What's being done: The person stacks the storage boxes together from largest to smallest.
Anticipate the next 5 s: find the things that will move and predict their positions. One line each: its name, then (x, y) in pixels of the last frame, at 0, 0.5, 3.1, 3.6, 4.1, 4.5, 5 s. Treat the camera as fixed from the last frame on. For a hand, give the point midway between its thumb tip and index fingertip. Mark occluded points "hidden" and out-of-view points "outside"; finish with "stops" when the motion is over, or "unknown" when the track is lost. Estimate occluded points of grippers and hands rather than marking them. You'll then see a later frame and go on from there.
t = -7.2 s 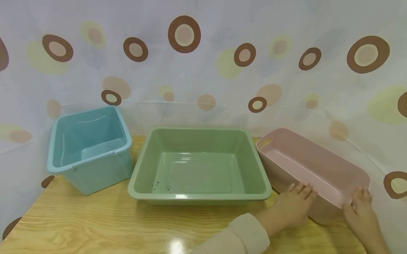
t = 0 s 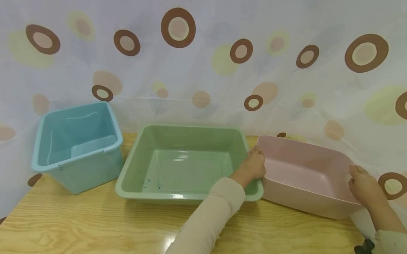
pink storage box with handle slots: (308, 176) (306, 174) (283, 135) (267, 136) (249, 136) (233, 137) (216, 138)
left hand: (264, 156) (263, 155) (234, 108) (218, 109) (200, 112) (182, 113) (166, 118)
right hand: (349, 169) (349, 169) (340, 134) (325, 133) (306, 132) (285, 125) (271, 128)

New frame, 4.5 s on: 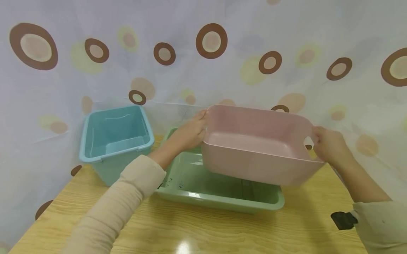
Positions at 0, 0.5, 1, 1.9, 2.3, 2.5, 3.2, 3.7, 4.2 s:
pink storage box with handle slots: (259, 145) (243, 144) (230, 146) (219, 155) (218, 157) (217, 159) (214, 162) stops
left hand: (212, 119) (197, 122) (185, 124) (177, 135) (176, 139) (177, 140) (176, 146) (175, 148) (175, 150)
right hand: (314, 136) (300, 138) (287, 141) (273, 149) (271, 155) (269, 153) (265, 154) (262, 155) (261, 155)

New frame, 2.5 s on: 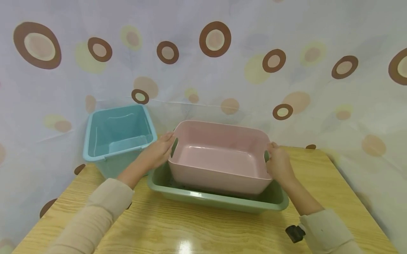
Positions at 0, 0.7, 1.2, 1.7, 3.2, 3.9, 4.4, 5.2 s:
left hand: (180, 139) (179, 145) (178, 147) (178, 149) (178, 149) (168, 153) stops
right hand: (273, 153) (269, 154) (265, 154) (264, 154) (278, 166) (276, 169) (276, 166) (277, 162)

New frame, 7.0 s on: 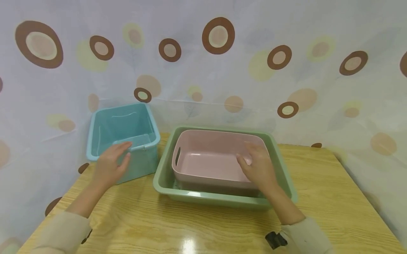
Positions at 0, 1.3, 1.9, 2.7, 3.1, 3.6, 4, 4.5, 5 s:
left hand: (138, 148) (96, 142) (98, 139) (103, 137) (104, 143) (105, 147) (107, 150) (110, 147) (111, 147)
right hand: (243, 148) (204, 151) (189, 148) (167, 149) (156, 151) stops

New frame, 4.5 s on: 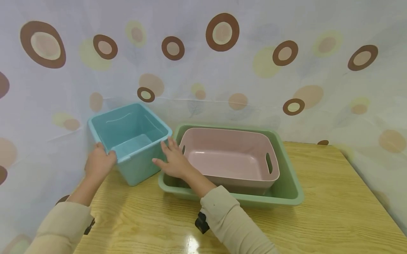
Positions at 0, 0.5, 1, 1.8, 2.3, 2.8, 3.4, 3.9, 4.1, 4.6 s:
left hand: (114, 147) (116, 147) (119, 147) (136, 147) (137, 148) (117, 140) (115, 142) (115, 144) stops

